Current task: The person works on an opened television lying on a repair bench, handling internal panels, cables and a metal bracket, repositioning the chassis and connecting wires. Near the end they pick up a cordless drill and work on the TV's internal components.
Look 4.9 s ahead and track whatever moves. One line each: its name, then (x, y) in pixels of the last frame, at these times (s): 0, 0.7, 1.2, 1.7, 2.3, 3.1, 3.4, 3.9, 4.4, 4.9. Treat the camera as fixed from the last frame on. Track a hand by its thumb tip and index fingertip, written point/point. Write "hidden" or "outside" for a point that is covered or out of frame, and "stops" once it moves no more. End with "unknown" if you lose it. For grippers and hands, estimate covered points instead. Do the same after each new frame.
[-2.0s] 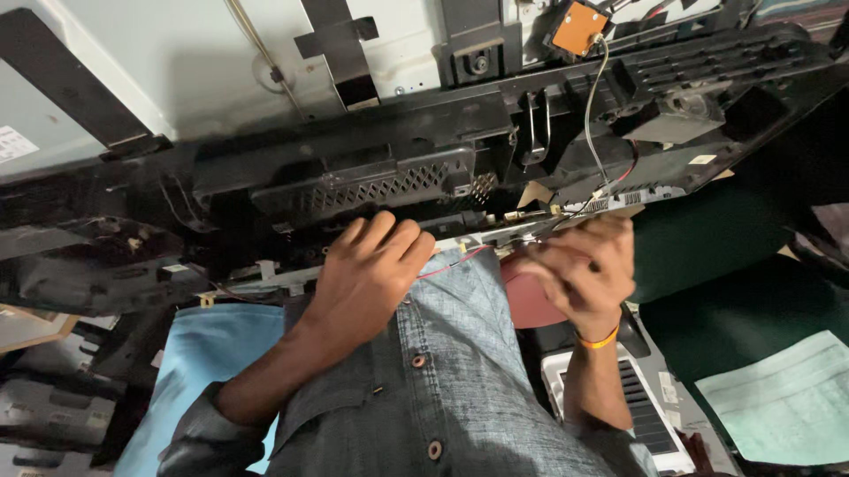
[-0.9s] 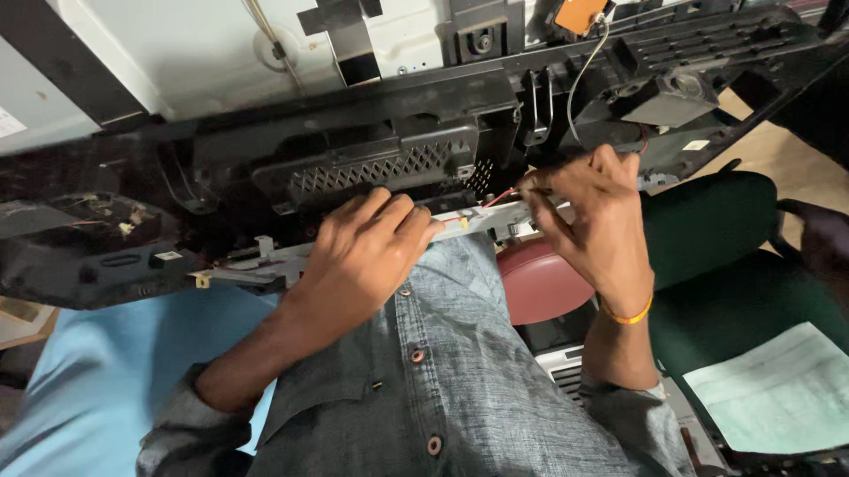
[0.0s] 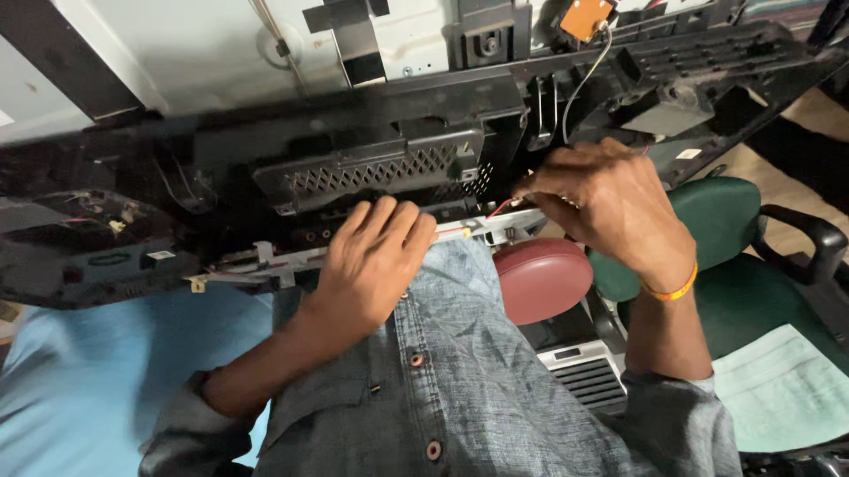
light grey metal bracket plate: (411, 241) (409, 229) (408, 226) (402, 223) (398, 220) (394, 221) (391, 222) (379, 238) stops
left hand: (424, 243)/(419, 230) (414, 246)/(417, 219) (414, 246)/(421, 213) (409, 242)/(417, 208) (406, 236)/(412, 202) (408, 226)/(410, 202) (423, 211)/(408, 205) (407, 239)/(405, 226) (400, 242)/(399, 221) (401, 241)/(401, 219)
right hand: (534, 206)/(524, 188) (538, 199)/(524, 185) (543, 197)/(524, 180) (543, 187)/(516, 174) (534, 187)/(511, 168) (535, 204)/(525, 178) (529, 198)/(517, 178) (521, 194)/(503, 173) (539, 195)/(514, 175) (532, 189)/(513, 177)

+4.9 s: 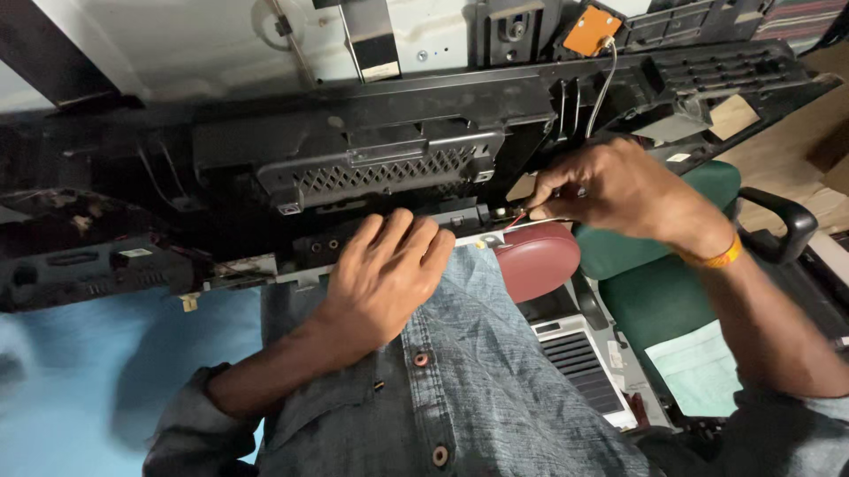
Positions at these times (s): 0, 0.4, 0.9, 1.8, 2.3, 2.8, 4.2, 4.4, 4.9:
light grey metal bracket plate: (405, 254) (403, 250) (399, 255) (405, 320) (401, 342) (405, 348) (408, 340) (395, 348) (395, 348)
small orange circuit board: (592, 30) (592, 30) (592, 30) (559, 69) (540, 62) hidden (620, 201) (639, 202) (659, 204)
thin red and black wire: (515, 220) (512, 216) (506, 219) (428, 226) (428, 226) (428, 226) (434, 287) stops
left hand: (427, 260)/(429, 240) (424, 256)/(427, 239) (424, 253)/(423, 244) (431, 265)/(430, 250) (416, 274)/(418, 264) (409, 277)/(411, 272) (420, 299)/(417, 292) (386, 292)/(380, 280) (106, 349)/(91, 343)
right hand: (547, 210)/(528, 197) (534, 200)/(524, 181) (547, 201)/(549, 194) (594, 102)/(611, 107) (559, 90)/(592, 99) unknown

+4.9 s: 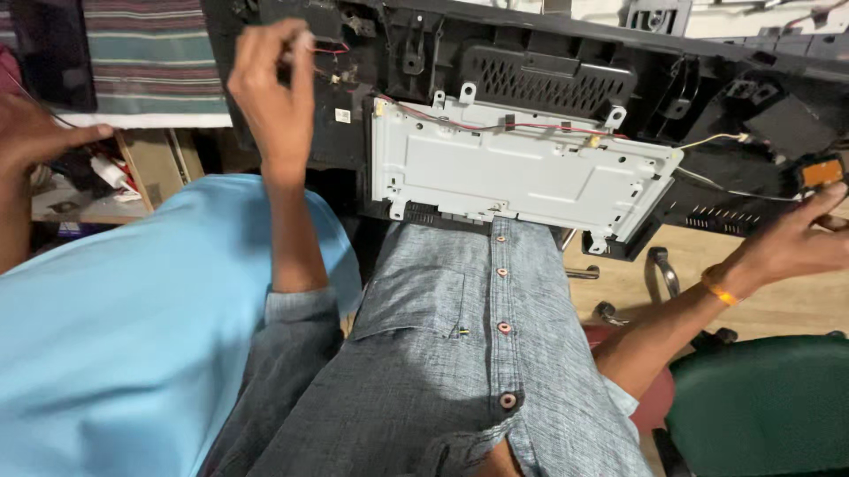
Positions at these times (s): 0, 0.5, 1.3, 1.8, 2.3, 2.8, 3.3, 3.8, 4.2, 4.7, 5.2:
thin red and black wire: (557, 129) (555, 136) (561, 132) (552, 130) (539, 128) (504, 129) (516, 130) (517, 120) (517, 115) (513, 131) (521, 158)
left hand: (306, 38)/(300, 30) (559, 150)/(585, 120) (576, 145)/(579, 135) (575, 137)/(582, 124) (433, 110)/(447, 91) (361, 95)/(365, 80) (369, 96)/(368, 84) (373, 111)/(365, 94) (373, 101)/(367, 92) (348, 106)/(347, 93) (370, 104)/(363, 66)
right hand: (807, 169)/(827, 167) (596, 152)/(621, 130) (596, 147)/(609, 144) (594, 148)/(610, 143) (573, 149)/(580, 142) (562, 136)/(558, 117) (420, 145)/(420, 116) (396, 118)/(385, 101) (392, 111)/(388, 93) (372, 118)/(362, 95) (725, 187)/(785, 188)

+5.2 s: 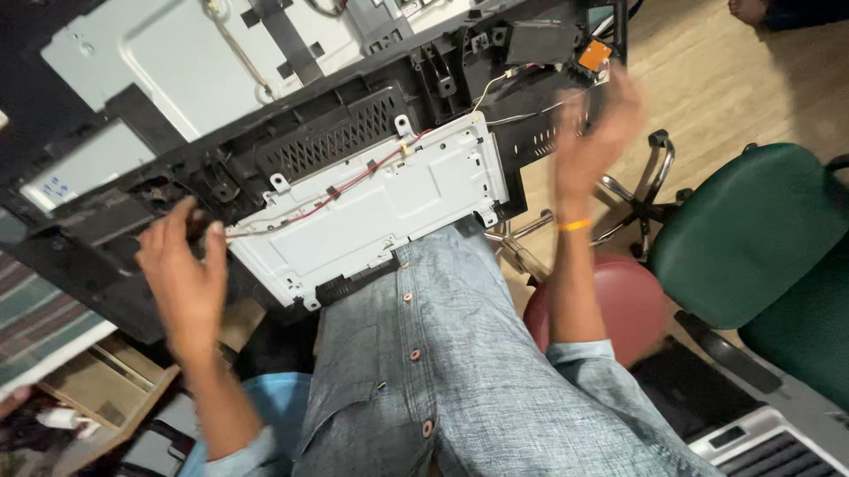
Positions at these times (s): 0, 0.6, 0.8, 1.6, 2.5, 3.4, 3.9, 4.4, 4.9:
black plastic TV cover panel: (338, 152) (368, 148) (379, 153) (369, 148) (357, 157) (355, 154) (358, 155) stops
small orange circuit board: (594, 56) (594, 56) (594, 56) (594, 56) (591, 31) outside outside outside outside
left hand: (227, 223)/(198, 197) (535, 63)/(542, 6) (551, 70)/(555, 13) (536, 17)/outside (537, 17)/outside (541, 14)/outside (542, 11)/outside (545, 12)/outside (546, 9)/outside
right hand: (559, 103)/(599, 78) (615, 95)/(609, 92) (614, 92)/(609, 90) (614, 63)/(608, 59) (590, 26)/(604, 11) (579, 3)/outside (624, 2)/outside outside (594, 4)/outside

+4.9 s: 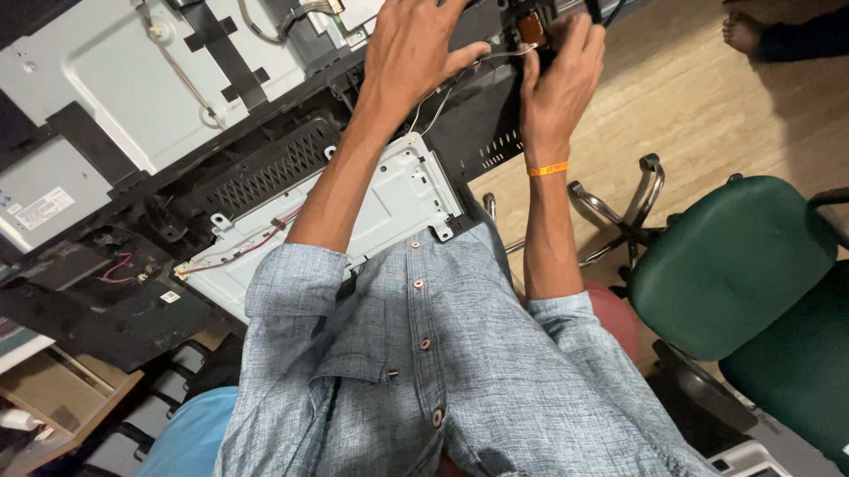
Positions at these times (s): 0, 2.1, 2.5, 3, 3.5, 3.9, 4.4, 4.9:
black plastic TV cover panel: (276, 186) (276, 185) (286, 179) (292, 173) (307, 169) (290, 171) (279, 176) (276, 180)
small orange circuit board: (531, 28) (531, 29) (537, 24) (542, 19) (557, 6) outside outside outside
right hand: (530, 44)/(561, 27) (524, 28)/(547, 11) (530, 23)/(556, 7) (530, 21)/(553, 18) (542, 10)/(568, 10) outside (582, 30)/(579, 17) (574, 36)/(555, 51)

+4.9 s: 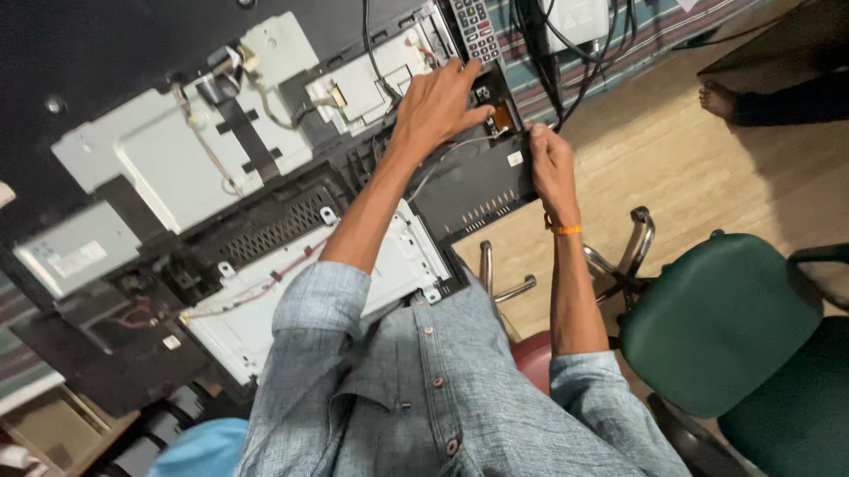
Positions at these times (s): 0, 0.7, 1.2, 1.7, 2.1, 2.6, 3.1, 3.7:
black plastic TV cover panel: (276, 241) (301, 232) (317, 204) (309, 214) (246, 182) (228, 200) (330, 69) (299, 86)
light grey metal bracket plate: (314, 289) (314, 289) (314, 289) (342, 269) (287, 241) (271, 261) (316, 204) (316, 204)
small orange circuit board: (501, 118) (501, 118) (501, 118) (541, 87) (492, 48) (467, 73) outside hidden
thin red and black wire: (292, 265) (292, 265) (292, 265) (322, 247) (262, 208) (246, 223) (289, 168) (289, 168)
left hand: (488, 112)/(470, 70) (505, 105)/(485, 66) (326, 202)/(274, 220) (234, 337)/(241, 354) (168, 311)/(179, 330) (168, 337)/(165, 343) (545, 32)/(525, 6) outside
right hand: (537, 127)/(523, 137) (535, 126)/(527, 107) (551, 101)/(538, 91) (554, 100)/(543, 84) (506, 68)/(501, 42) (585, 25)/outside (573, 9)/outside outside

